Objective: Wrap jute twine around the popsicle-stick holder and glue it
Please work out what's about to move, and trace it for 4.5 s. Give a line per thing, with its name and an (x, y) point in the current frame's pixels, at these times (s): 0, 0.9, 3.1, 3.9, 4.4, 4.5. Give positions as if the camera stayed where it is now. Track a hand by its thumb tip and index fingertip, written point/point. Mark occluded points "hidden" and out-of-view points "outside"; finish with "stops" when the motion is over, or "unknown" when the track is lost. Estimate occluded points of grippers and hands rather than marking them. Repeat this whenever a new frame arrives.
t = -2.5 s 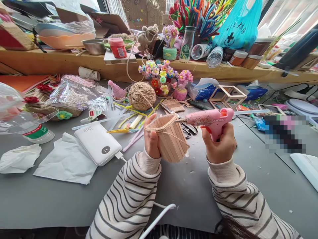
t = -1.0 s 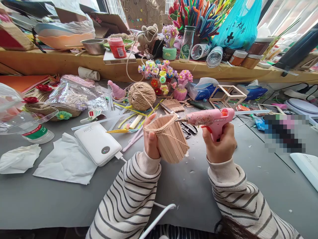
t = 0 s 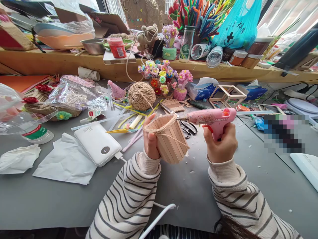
popsicle-stick holder: (168, 138) (167, 139) (154, 137) (164, 147) stops
length of jute twine: (163, 134) (163, 135) (148, 142) (157, 149) stops
left hand: (147, 134)/(155, 116) (146, 135)/(154, 116) (130, 123)/(167, 119) (138, 124)/(164, 117) (142, 124)/(164, 117) (143, 124)/(164, 117)

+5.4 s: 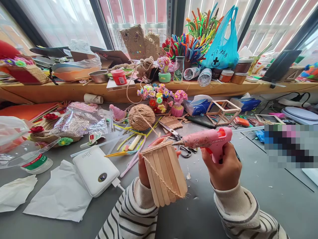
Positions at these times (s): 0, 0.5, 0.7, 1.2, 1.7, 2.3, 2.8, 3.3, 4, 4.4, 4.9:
popsicle-stick holder: (164, 173) (164, 173) (164, 173) (164, 172) (165, 172) (165, 169) (166, 168) (166, 168) (167, 169) (169, 169) (170, 168)
pink hot glue gun: (211, 140) (211, 140) (212, 140) (213, 140) (215, 140) (216, 140) (217, 140) (220, 137) (213, 135) (203, 137) (203, 137)
length of jute twine: (158, 175) (157, 174) (157, 175) (158, 174) (158, 173) (159, 169) (160, 168) (160, 168) (162, 169) (167, 165) (168, 157)
left hand: (141, 148)/(163, 135) (141, 148)/(163, 137) (141, 149)/(163, 138) (142, 148)/(163, 136) (141, 150)/(162, 138) (141, 149)/(160, 135) (142, 150)/(160, 137) (142, 151)/(161, 139) (144, 150)/(163, 139) (147, 151)/(161, 141) (148, 151)/(160, 141)
right hand: (203, 147)/(213, 148) (202, 147)/(213, 147) (203, 147)/(213, 148) (203, 147)/(214, 148) (205, 147)/(216, 149) (205, 146)/(219, 148) (206, 146)/(219, 146) (208, 143)/(223, 144) (207, 137)/(216, 137) (178, 184)/(182, 167) (183, 165)/(181, 167)

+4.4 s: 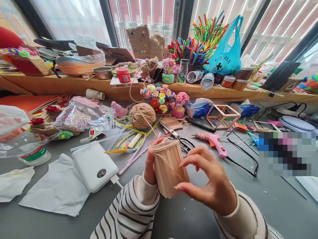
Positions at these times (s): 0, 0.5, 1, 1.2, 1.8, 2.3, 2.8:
popsicle-stick holder: (169, 168) (170, 167) (161, 165) (161, 165) (168, 172) (170, 177) (170, 177)
length of jute twine: (167, 164) (169, 157) (162, 153) (162, 151) (167, 148) stops
left hand: (149, 149)/(162, 141) (150, 149)/(161, 141) (144, 151)/(152, 140) (146, 151)/(152, 140) (150, 149)/(162, 143) (151, 148)/(167, 145) (151, 148)/(169, 145)
right hand: (179, 183)/(183, 167) (184, 165)/(182, 166) (182, 157)/(183, 158) (185, 151)/(186, 154) (185, 144)/(184, 144) (186, 148)/(185, 147) (186, 148)/(185, 148)

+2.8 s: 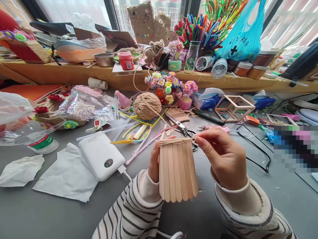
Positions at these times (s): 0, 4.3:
length of jute twine: (177, 141) (176, 150)
left hand: (158, 140)/(176, 137) (153, 146)/(185, 138)

